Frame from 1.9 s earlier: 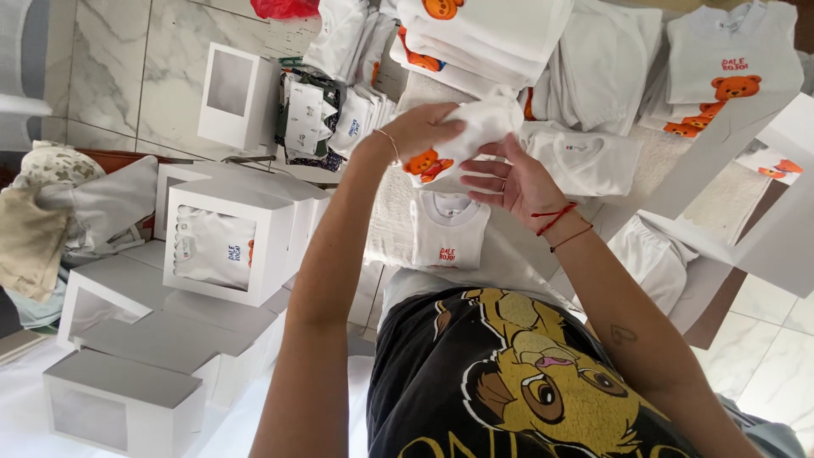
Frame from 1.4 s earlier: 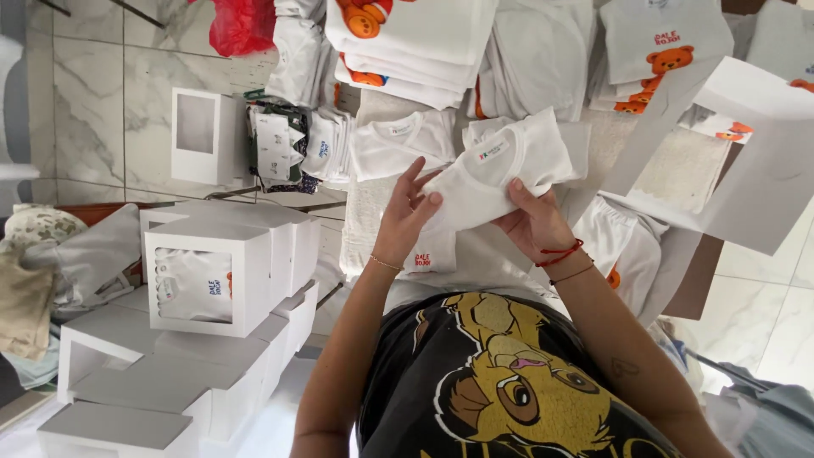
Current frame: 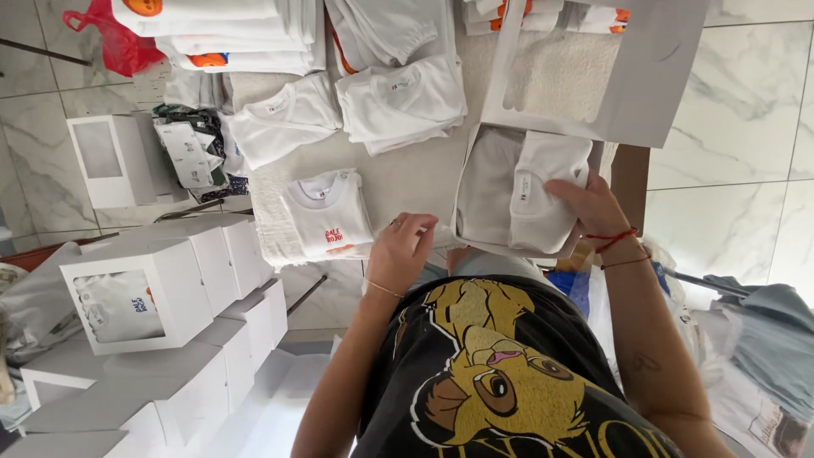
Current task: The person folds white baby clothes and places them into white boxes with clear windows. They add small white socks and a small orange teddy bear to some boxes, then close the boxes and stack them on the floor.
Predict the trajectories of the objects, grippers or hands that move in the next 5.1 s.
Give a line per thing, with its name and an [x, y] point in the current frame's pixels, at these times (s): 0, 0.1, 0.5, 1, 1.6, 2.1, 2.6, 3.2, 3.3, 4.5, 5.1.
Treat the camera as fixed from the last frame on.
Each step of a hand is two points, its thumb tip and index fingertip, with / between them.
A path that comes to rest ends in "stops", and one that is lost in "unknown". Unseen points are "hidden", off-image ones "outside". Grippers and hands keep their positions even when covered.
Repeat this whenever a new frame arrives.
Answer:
stack of small white cloths with red lettering: hidden hidden hidden hidden hidden hidden hidden [291, 151] [289, 149] [280, 154] [178, 135]
stack of small white cloths with blue lettering: [230, 142] [230, 142] [230, 142] [230, 142] [230, 142] [251, 131] [222, 120] [214, 121] [213, 121] [215, 123] [231, 135]
left hand: [429, 230]/[436, 220] [451, 218]/[460, 207] [489, 184]/[498, 156] [395, 195]/[402, 187] [260, 155]/[227, 139] [229, 144]/[225, 136] [235, 144]/[196, 118] [222, 144]/[214, 125] [219, 144]/[214, 127] [225, 147]/[216, 130] [249, 159]/[224, 134]
right hand: [542, 187]/[554, 172] [536, 193]/[554, 173] [535, 193]/[568, 148] [443, 203]/[442, 171] [220, 187]/[243, 161] [282, 153]/[304, 134] [243, 117]/[250, 134] [286, 133]/[302, 137] [290, 133]/[301, 137] [259, 147]/[294, 146] [169, 145]/[186, 136]

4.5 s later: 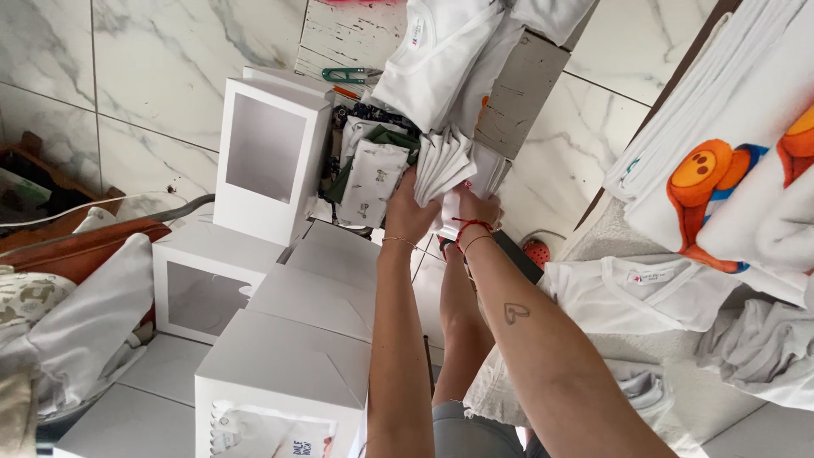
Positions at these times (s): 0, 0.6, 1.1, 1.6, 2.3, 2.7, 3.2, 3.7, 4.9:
folded white baby shirt with red lettering: [639, 392] [639, 392] [639, 392] [639, 392] [639, 392] [639, 392] [639, 392] [639, 392] outside
stack of small white cloths with red lettering: [464, 201] [478, 252] [644, 416] [667, 425] outside outside outside outside [692, 435]
stack of small white cloths with blue lettering: [444, 165] [461, 193] [474, 216] [474, 216] hidden hidden hidden hidden hidden
left hand: [437, 200]/[424, 160] [452, 220]/[441, 178] [583, 405]/[584, 393] [678, 441]/[650, 402] outside outside outside outside outside
right hand: [450, 189]/[484, 197] [472, 276]/[501, 271] [667, 446]/[626, 376] [699, 437]/[741, 433] outside outside outside outside [698, 417]/[683, 384]

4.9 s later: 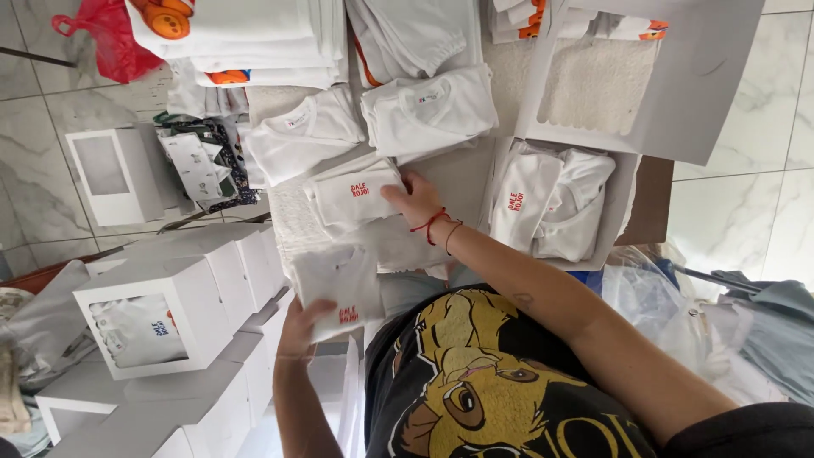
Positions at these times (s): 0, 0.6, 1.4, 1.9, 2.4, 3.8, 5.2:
folded white baby shirt with red lettering: [338, 290] [448, 256] [565, 236] [569, 238] [579, 234] [625, 179] [625, 179]
white window box for red-lettered clothes: [562, 201] [562, 201] [562, 201] [562, 201] [562, 201] [645, 216] [596, 215]
small white cloth with red lettering: [523, 197] [525, 198] [555, 168] [555, 168] [555, 168] hidden hidden
left hand: [341, 304]/[331, 279] [430, 286]/[429, 240] [537, 232]/[528, 216] [543, 215]/[535, 214] [548, 221]/[536, 210] [490, 236]/[479, 250] [509, 238]/[538, 231]
right hand: [380, 189]/[392, 181] [528, 235]/[537, 200] [579, 243]/[616, 193] [588, 239]/[592, 225] [600, 233]/[642, 201] [680, 285]/[764, 189] [611, 267]/[625, 270]

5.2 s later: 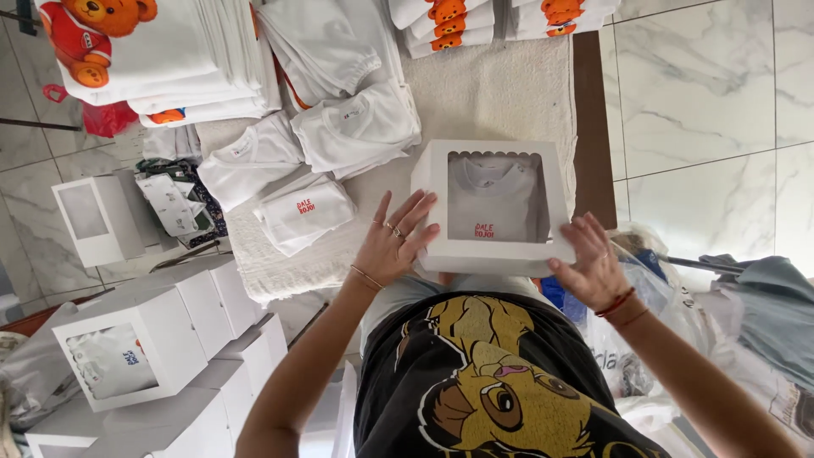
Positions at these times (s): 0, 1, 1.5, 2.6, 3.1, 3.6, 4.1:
folded white baby shirt with red lettering: [493, 197] [470, 218] [458, 221] [393, 218] hidden hidden hidden
white window box for red-lettered clothes: [493, 204] [447, 232] [434, 234] [382, 220] hidden hidden hidden
empty white window box: hidden hidden hidden [77, 352] [77, 352] [105, 339] [35, 355]
left hand: [429, 236]/[445, 225] [444, 244]/[424, 209] [444, 263]/[426, 217] [244, 295]/[222, 281] [171, 346]/[97, 366] [174, 351]/[127, 355] [206, 343]/[150, 345]
right hand: [547, 257]/[547, 257] [527, 229]/[513, 215] [546, 234]/[528, 202] [261, 259]/[242, 244] [29, 324]/[43, 313] [92, 332]/[108, 308] [28, 347]/[26, 296]

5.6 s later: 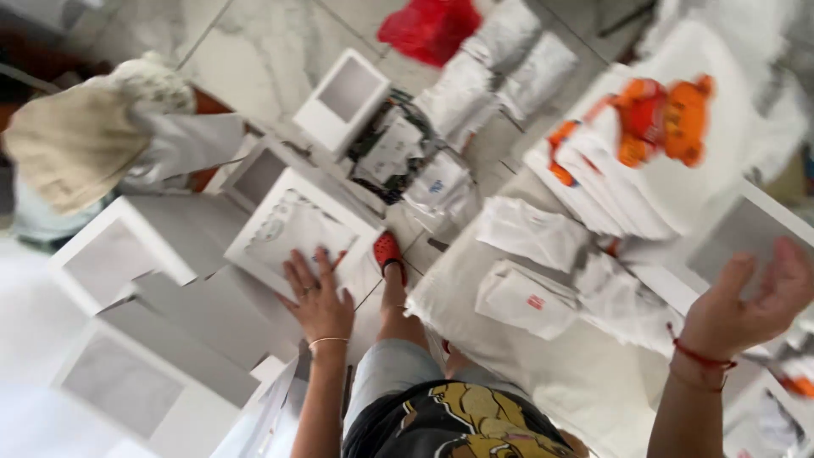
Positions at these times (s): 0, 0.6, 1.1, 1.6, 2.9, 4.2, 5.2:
empty white window box: [744, 248] hidden hidden hidden [804, 290] stops
empty white window box: [261, 176] [261, 176] [257, 185] [229, 172] outside hidden hidden
stack of white window boxes with blue-lettered clothes: [303, 239] [303, 239] [303, 239] [303, 239] [303, 239] [319, 222] [286, 162]
left hand: [346, 293]/[318, 248] [338, 271]/[311, 249] [337, 285]/[323, 261] [356, 280]/[305, 247] [357, 291]/[322, 251] [313, 268]/[330, 257] [299, 294]/[316, 271]
right hand: [730, 252]/[765, 240] [233, 146]/[252, 124] [238, 159]/[249, 133] [236, 168]/[220, 104] outside [314, 208]/[318, 174] [292, 151]/[293, 152]

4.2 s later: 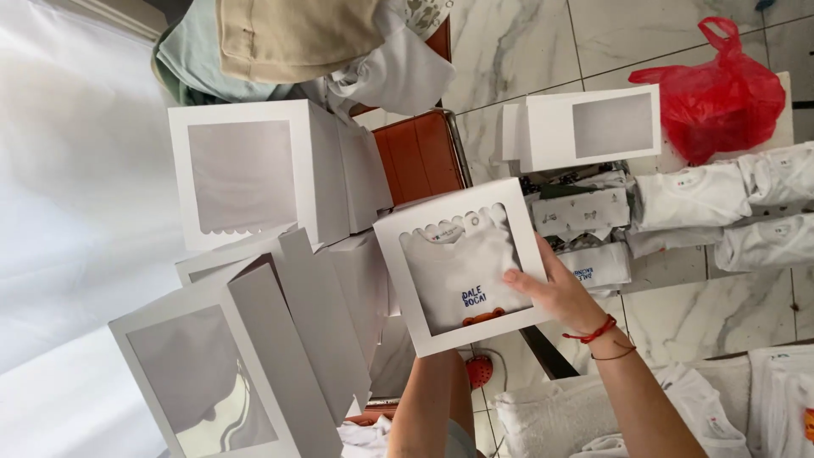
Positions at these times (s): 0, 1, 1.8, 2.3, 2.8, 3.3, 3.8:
stack of white window boxes with blue-lettered clothes: [464, 267] [482, 183] [442, 107] [418, 97] [412, 101] [417, 110] [417, 110]
left hand: [389, 264]/[409, 261] [360, 280]/[388, 267] [347, 232]/[385, 207] [352, 191]/[402, 158] [413, 182]/[423, 174] [420, 226]/[440, 217] outside
right hand: [501, 282]/[516, 230] [515, 193]/[505, 185] [484, 114]/[481, 112] [460, 99]/[460, 93] [462, 102]/[467, 93] [580, 174]/[561, 152] outside

